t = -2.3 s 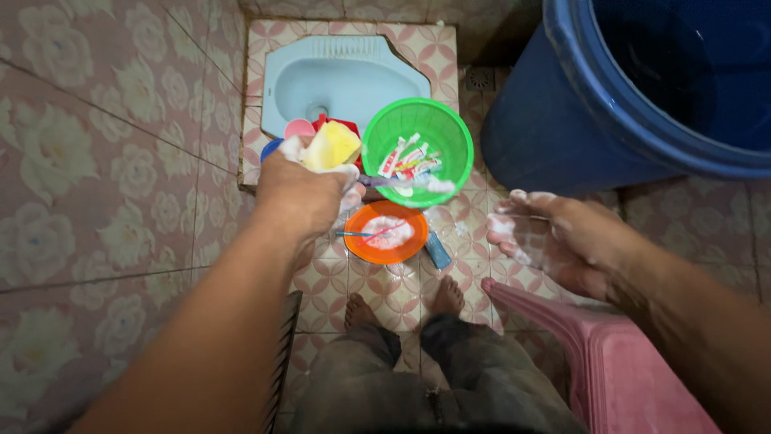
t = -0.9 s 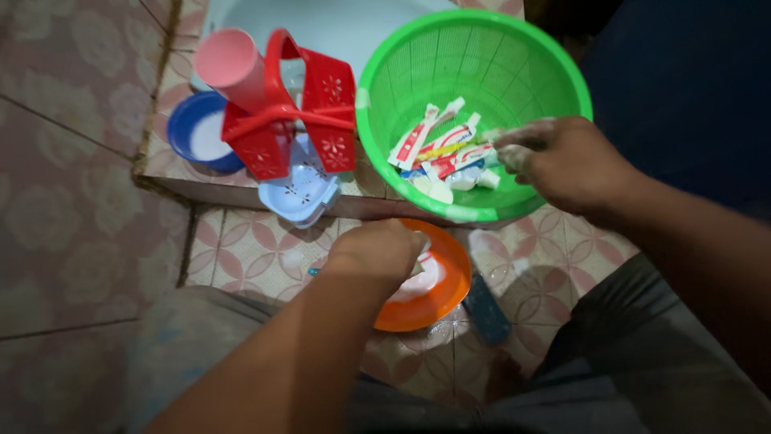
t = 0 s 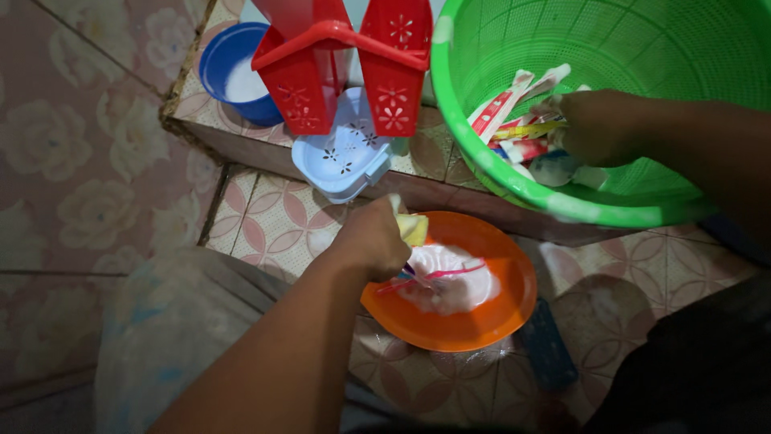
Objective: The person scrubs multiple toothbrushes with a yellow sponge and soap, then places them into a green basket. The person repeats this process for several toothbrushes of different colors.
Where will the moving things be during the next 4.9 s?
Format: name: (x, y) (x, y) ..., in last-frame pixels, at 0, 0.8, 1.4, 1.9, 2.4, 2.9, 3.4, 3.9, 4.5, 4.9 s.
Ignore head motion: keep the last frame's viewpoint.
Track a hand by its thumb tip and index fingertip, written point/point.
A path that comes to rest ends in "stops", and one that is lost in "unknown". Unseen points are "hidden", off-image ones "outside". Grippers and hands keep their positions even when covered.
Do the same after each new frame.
yellow toothbrush: (532, 128) (558, 113) hidden hidden hidden hidden hidden hidden hidden hidden
purple toothbrush: (410, 271) (421, 261) hidden hidden hidden hidden hidden hidden hidden hidden
left hand: (402, 247)/(399, 220) (419, 232)/(386, 217) unknown
right hand: (556, 138)/(535, 111) (597, 130)/(595, 116) unknown

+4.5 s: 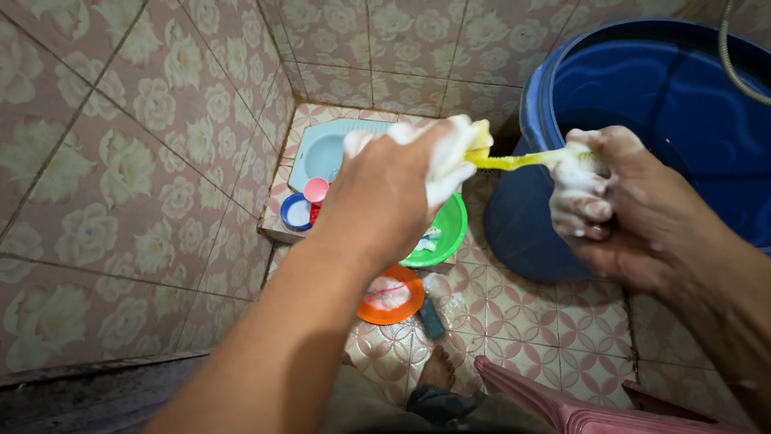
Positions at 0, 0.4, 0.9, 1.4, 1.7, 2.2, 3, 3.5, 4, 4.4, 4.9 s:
yellow sponge: (464, 145) (516, 154) (435, 184) (451, 216) (443, 265) (435, 192) (448, 244) (472, 182) (424, 225) (465, 217) (475, 220)
yellow toothbrush: (506, 162) (466, 175) (481, 188) (486, 229) (492, 260) (460, 330) (457, 274) (496, 216) (471, 235) (478, 233) (494, 231)
left hand: (459, 180)/(466, 129) (500, 186)/(497, 138) (451, 217)/(451, 187) (455, 231)/(449, 193) (443, 298)/(438, 256) (448, 211)/(441, 174) (463, 197)/(474, 220) (479, 206)/(480, 183) (410, 248)/(421, 221) (444, 252)/(452, 217) (447, 231)/(464, 194)
right hand: (579, 140)/(573, 158) (551, 119)/(550, 168) (576, 133)/(534, 183) (507, 200)/(488, 213) (519, 228)/(511, 235) (435, 268)/(424, 289) (467, 226)/(438, 261) (527, 184)/(466, 225) (528, 213)/(512, 218) (528, 235)/(517, 217) (563, 221)/(537, 226)

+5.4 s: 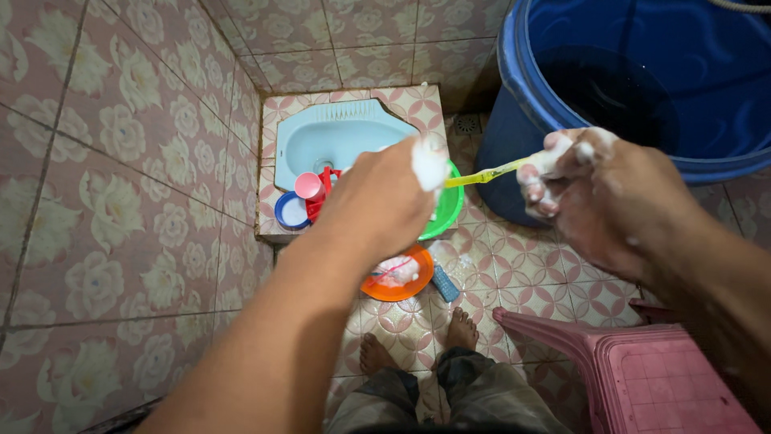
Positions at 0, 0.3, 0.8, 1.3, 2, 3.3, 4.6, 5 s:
yellow sponge: (434, 166) (484, 178) (474, 175) (482, 166) (482, 79) (484, 132) (491, 145) (489, 147)
yellow toothbrush: (482, 176) (501, 178) (518, 163) (522, 154) (521, 242) (514, 169) (474, 170) (465, 166)
left hand: (437, 182)/(427, 150) (476, 206)/(470, 167) (489, 182)/(480, 182) (453, 205)/(474, 164) (492, 106)/(503, 63) (514, 92)/(532, 109) (472, 197)/(463, 177) (462, 162)/(456, 154)
right hand: (572, 139)/(553, 147) (564, 146)/(546, 158) (563, 108)/(540, 137) (582, 105)/(558, 129) (487, 167)/(480, 197) (485, 143)/(482, 167) (534, 123)/(504, 139) (541, 156)/(532, 155)

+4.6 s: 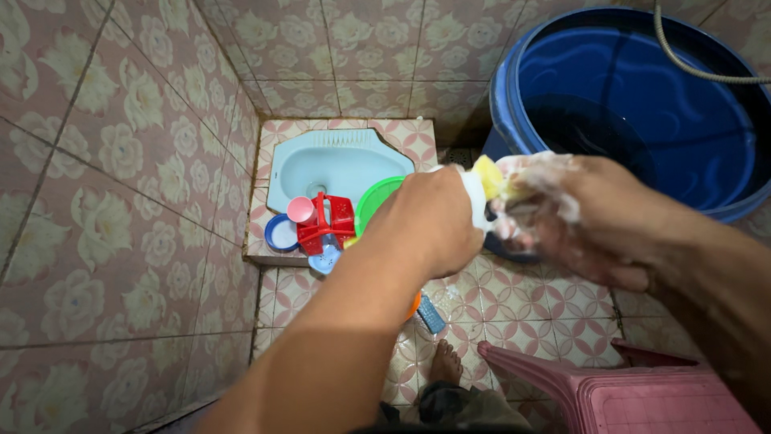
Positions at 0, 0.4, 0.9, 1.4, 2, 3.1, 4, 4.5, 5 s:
yellow sponge: (487, 181) (486, 183) (459, 201) (464, 181) (424, 185) (504, 156) (490, 168) (499, 156) (423, 155)
yellow toothbrush: (470, 203) (461, 198) (476, 203) (444, 193) (473, 208) (451, 180) (444, 181) (443, 183) (476, 171)
left hand: (468, 229)/(460, 209) (460, 195)/(454, 187) (438, 255)/(421, 224) (440, 223)/(429, 197) (437, 217)/(403, 207) (512, 195)/(504, 166) (491, 171)/(478, 169) (505, 166)/(504, 162) (430, 176)/(440, 166)
right hand: (527, 164)/(499, 176) (532, 194)/(524, 192) (497, 224)/(486, 209) (509, 203)/(499, 191) (530, 190)/(525, 220) (529, 158)/(508, 165) (517, 169)/(530, 193) (532, 141)/(514, 171) (535, 139)/(524, 157)

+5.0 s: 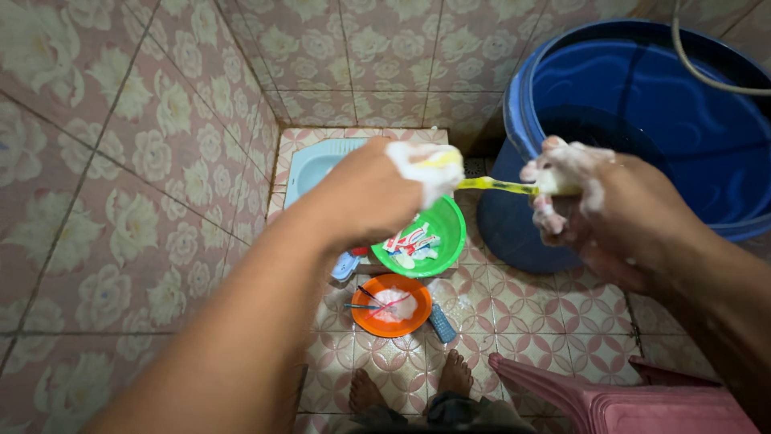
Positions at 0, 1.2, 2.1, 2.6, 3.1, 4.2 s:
yellow sponge: (436, 166) (419, 192) (321, 147) (392, 147) (456, 167) (448, 131)
yellow toothbrush: (488, 183) (461, 204) (456, 184) (458, 184) (464, 185) (530, 242)
left hand: (442, 187)/(452, 177) (402, 210)/(418, 180) (346, 127)/(356, 139) (400, 127)/(411, 138) (470, 180)/(465, 165) (456, 145)/(464, 124)
right hand: (548, 152)/(537, 170) (509, 226)/(503, 212) (561, 183)/(531, 207) (527, 180)/(496, 210) (525, 118)/(496, 156) (480, 188)/(475, 210)

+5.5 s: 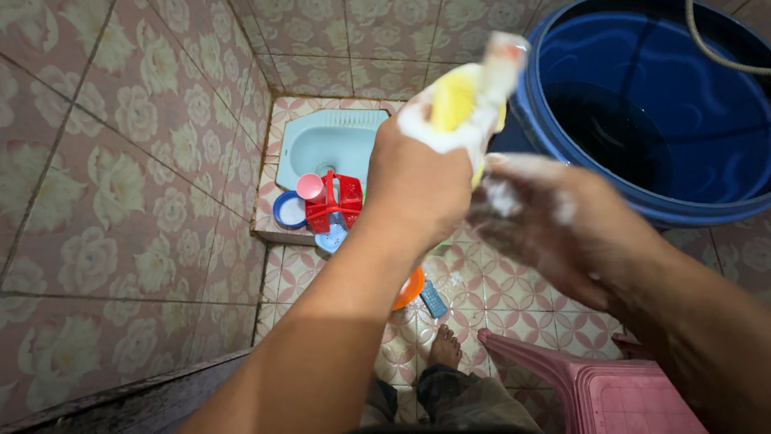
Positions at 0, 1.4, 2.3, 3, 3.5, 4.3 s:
yellow sponge: (460, 106) (408, 239) (433, 224) (468, 203) (471, 230) (405, 200)
yellow toothbrush: (484, 115) (437, 249) (449, 248) (486, 227) (476, 242) (455, 222)
left hand: (491, 114)/(475, 92) (409, 269)/(404, 256) (410, 240)/(428, 221) (441, 215)/(470, 186) (461, 250)/(468, 229) (377, 225)/(394, 182)
right hand: (501, 142)/(465, 169) (430, 262)/(434, 246) (473, 241)/(476, 277) (517, 215)/(527, 258) (517, 211)/(503, 258) (523, 214)/(504, 222)

